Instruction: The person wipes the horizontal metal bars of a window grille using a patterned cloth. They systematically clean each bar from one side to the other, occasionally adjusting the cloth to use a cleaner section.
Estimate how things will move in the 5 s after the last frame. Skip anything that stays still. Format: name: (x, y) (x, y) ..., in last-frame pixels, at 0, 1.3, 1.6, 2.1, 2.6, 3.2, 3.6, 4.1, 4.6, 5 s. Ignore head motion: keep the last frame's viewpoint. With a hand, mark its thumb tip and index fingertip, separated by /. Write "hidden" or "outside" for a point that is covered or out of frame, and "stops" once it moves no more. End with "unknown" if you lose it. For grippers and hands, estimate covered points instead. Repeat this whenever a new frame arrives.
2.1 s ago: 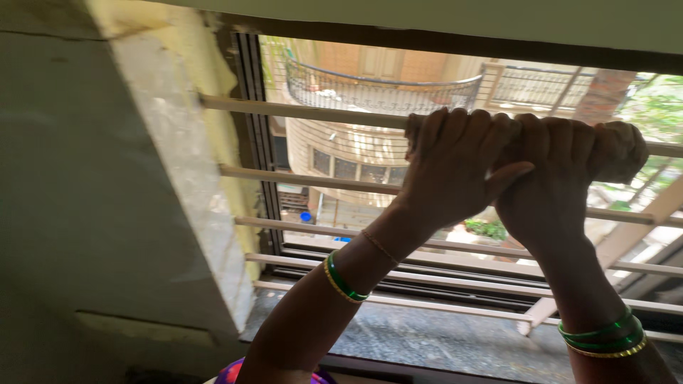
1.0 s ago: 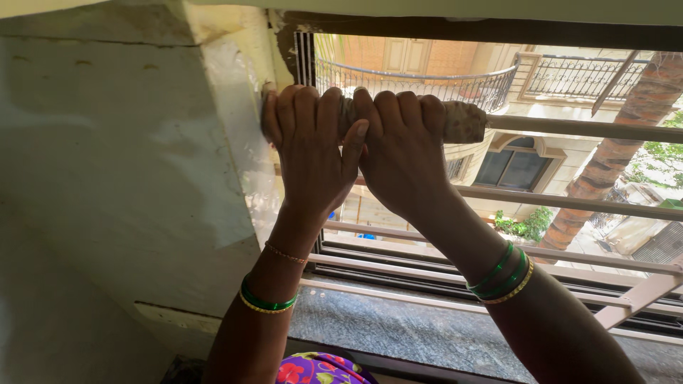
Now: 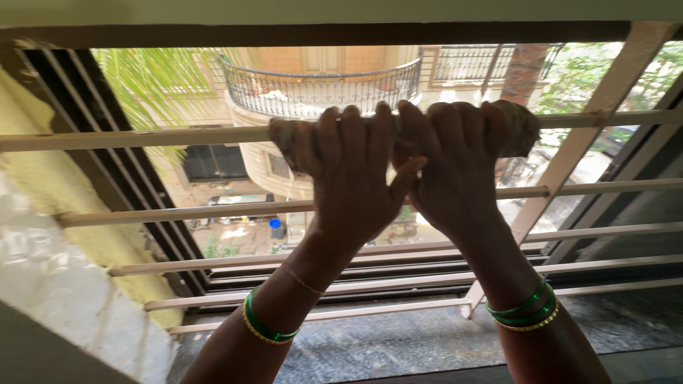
beige dotted cloth: (403, 137) (383, 145) (260, 150) (119, 149) (114, 151) (314, 139) (496, 128) (504, 131) (451, 138) (266, 139)
left hand: (425, 156)/(383, 106) (385, 167)/(351, 130) (253, 164)/(225, 132) (63, 148)/(71, 130) (74, 155)/(77, 130) (320, 147)/(297, 115) (526, 147)/(490, 111) (536, 149)/(507, 114) (467, 164)/(438, 134) (268, 159)/(248, 127)
right hand: (394, 146)/(406, 107) (368, 152)/(379, 132) (253, 153)/(261, 128) (98, 159)/(92, 118) (110, 169)/(89, 123) (302, 154)/(302, 109) (473, 136)/(482, 106) (481, 140)/(501, 105) (428, 147)/(443, 114) (251, 156)/(259, 125)

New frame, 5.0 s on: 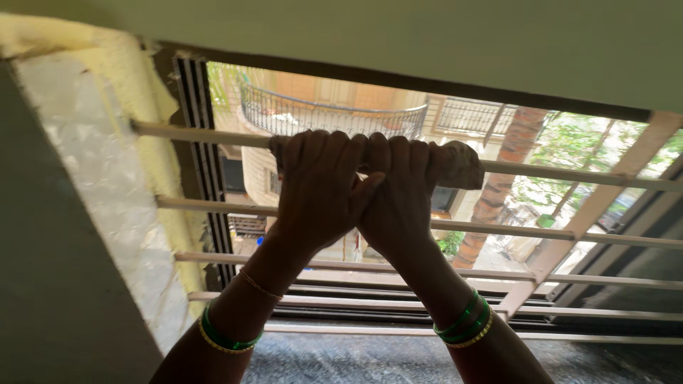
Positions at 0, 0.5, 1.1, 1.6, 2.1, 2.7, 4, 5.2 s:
beige dotted cloth: (376, 160) (241, 143) (264, 167) (319, 213) (318, 257) (320, 277) (380, 371) (363, 381)
left hand: (385, 175)/(366, 150) (210, 148)/(212, 132) (208, 170)/(213, 143) (271, 246)/(277, 227) (280, 273)/(286, 263) (273, 288)/(283, 265) (365, 368)/(371, 355) (357, 348)/(346, 327)
right hand: (354, 172)/(366, 149) (213, 157)/(222, 119) (300, 178)/(277, 150) (351, 228)/(345, 224) (365, 276)/(368, 257) (366, 274)/(363, 267) (396, 328)/(397, 313) (374, 368)/(384, 331)

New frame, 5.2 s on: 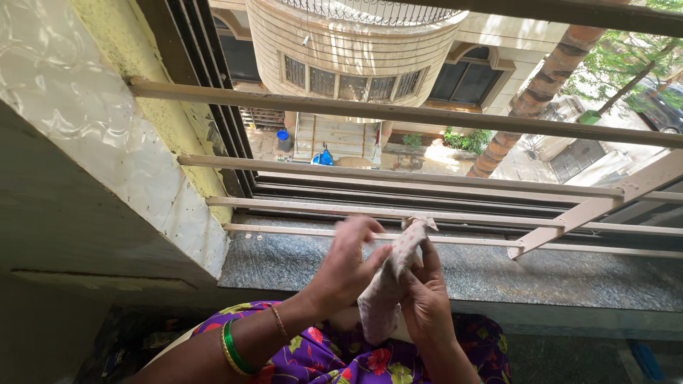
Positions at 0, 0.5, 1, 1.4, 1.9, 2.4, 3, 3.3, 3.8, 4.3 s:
beige dotted cloth: (391, 279) (389, 279) (393, 267) (408, 267) (379, 270) (381, 276) (455, 291) (436, 267) (413, 275) (428, 255)
left hand: (392, 252)/(380, 229) (384, 240)/(387, 242) (355, 209)/(358, 208) (360, 218)/(375, 212) (364, 223)/(385, 209) (372, 227)/(396, 211) (365, 257)/(373, 253) (355, 220)/(362, 213) (356, 216)/(360, 199) (343, 219)/(361, 207)
right hand: (405, 269)/(417, 235) (418, 259)/(414, 246) (457, 252)/(458, 239) (468, 260)/(475, 244) (402, 246)/(403, 245) (433, 268)/(449, 244) (548, 260)/(529, 247) (548, 249)/(538, 235) (490, 258)/(491, 235) (528, 266)/(529, 251)

